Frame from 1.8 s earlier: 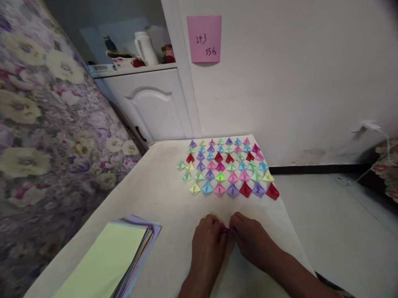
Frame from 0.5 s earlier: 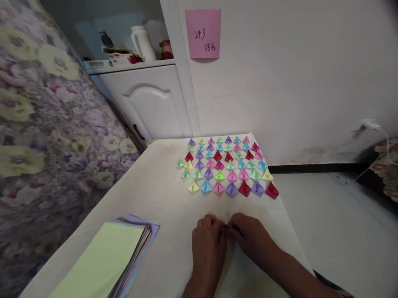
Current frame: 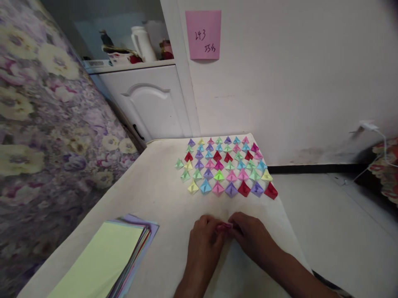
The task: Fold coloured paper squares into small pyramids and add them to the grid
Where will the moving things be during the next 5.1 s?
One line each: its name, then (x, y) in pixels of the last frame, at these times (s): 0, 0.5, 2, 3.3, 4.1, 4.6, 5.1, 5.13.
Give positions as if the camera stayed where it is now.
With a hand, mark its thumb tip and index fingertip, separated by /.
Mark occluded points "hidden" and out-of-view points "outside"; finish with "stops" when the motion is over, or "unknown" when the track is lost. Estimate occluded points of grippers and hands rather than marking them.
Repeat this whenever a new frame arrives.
pink folded paper pyramid: (226, 227) (222, 232) (225, 237) (224, 231) (219, 226) (215, 222) (217, 225) (217, 225)
left hand: (222, 230)/(226, 227) (205, 226)/(213, 223) (212, 229)/(219, 227) (221, 233)/(225, 239) (220, 230)/(224, 239) (207, 221)/(207, 227) (212, 221)/(216, 219) (212, 221)/(217, 220)
right hand: (233, 228)/(231, 228) (237, 233)/(230, 227) (237, 225)/(228, 218) (233, 229)/(228, 232) (231, 227)/(228, 233) (224, 232)/(219, 216) (223, 241)/(215, 221) (224, 239)/(216, 221)

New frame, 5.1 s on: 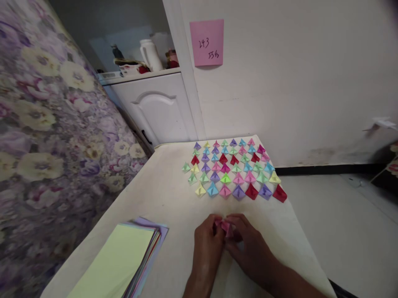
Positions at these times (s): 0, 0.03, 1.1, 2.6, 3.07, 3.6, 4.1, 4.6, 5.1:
left hand: (221, 224)/(225, 221) (221, 224)/(226, 222) (226, 227)/(229, 234) (220, 229)/(225, 236) (219, 231)/(225, 237) (219, 230)/(225, 237) (220, 231)/(224, 238) (219, 231)/(224, 237) (215, 233)/(221, 222)
right hand: (233, 244)/(224, 223) (234, 242)/(225, 223) (240, 228)/(238, 234) (236, 230)/(230, 231) (234, 230)/(229, 233) (233, 230)/(227, 228) (232, 229)/(227, 231) (231, 228)/(227, 232) (248, 228)/(237, 215)

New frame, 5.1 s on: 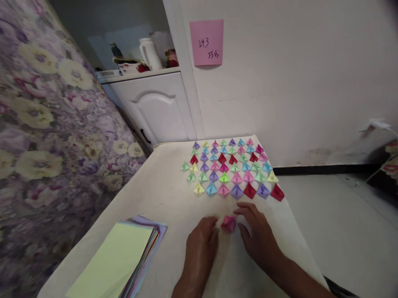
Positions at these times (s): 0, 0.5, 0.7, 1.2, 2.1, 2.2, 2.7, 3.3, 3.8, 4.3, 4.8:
pink folded paper pyramid: (229, 223) (229, 223) (229, 222) (230, 225) (227, 223) (224, 223) (186, 200) (187, 191) stops
left hand: (214, 232)/(220, 220) (221, 232)/(231, 226) (222, 231)/(233, 226) (224, 232)/(232, 233) (221, 230)/(228, 232) (218, 230)/(225, 230) (179, 209)/(185, 207) (183, 198)/(186, 197) (184, 197)/(186, 193) (182, 200)/(185, 192) (185, 198)/(188, 194)

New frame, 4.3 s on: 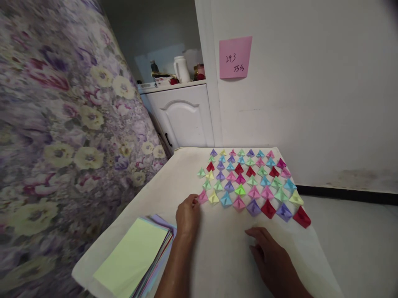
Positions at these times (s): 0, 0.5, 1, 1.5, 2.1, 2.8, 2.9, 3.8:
left hand: (197, 205)/(200, 197) (200, 203)/(203, 200) (200, 204)/(204, 200) (201, 202)/(205, 203) (197, 203)/(200, 200) (159, 230)/(163, 224) (153, 238)/(156, 229) (160, 252)/(154, 240)
right hand: (257, 246)/(247, 235) (257, 247)/(247, 235) (258, 248)/(246, 235) (258, 248)/(246, 235) (257, 248)/(246, 236) (253, 252)/(244, 241) (252, 252)/(244, 242) (249, 253)/(243, 243)

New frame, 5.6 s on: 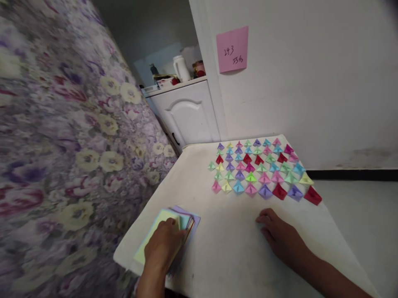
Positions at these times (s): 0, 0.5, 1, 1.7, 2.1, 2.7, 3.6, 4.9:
pale yellow paper square: (157, 234) (157, 233) (242, 209) (261, 230) (260, 225) (260, 230) (253, 223) (255, 226)
left hand: (182, 229)/(176, 224) (173, 230)/(174, 236) (238, 240)/(243, 244) (246, 250)/(251, 230) (254, 250)/(261, 244) (241, 252)/(252, 250) (239, 228)/(239, 239) (234, 233)/(237, 235)
right hand: (268, 229)/(257, 223) (267, 229)/(257, 224) (263, 215)/(256, 217) (276, 223)/(269, 214) (273, 225)/(266, 213) (287, 233)/(273, 231) (274, 222)/(285, 231) (271, 223)/(283, 231)

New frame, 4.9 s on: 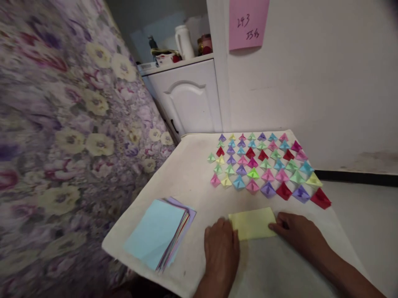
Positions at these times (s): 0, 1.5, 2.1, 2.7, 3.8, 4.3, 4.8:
left hand: (231, 231)/(233, 233) (269, 260)/(266, 230) (266, 260)/(266, 230) (262, 255)/(270, 230) (256, 243)/(260, 228) (257, 241)/(261, 229) (254, 247)/(261, 233)
right hand: (272, 223)/(284, 233) (276, 221)/(283, 228) (277, 221)/(284, 228) (252, 268)/(248, 226) (287, 228)/(274, 218) (271, 215)/(266, 203) (271, 215)/(268, 206)

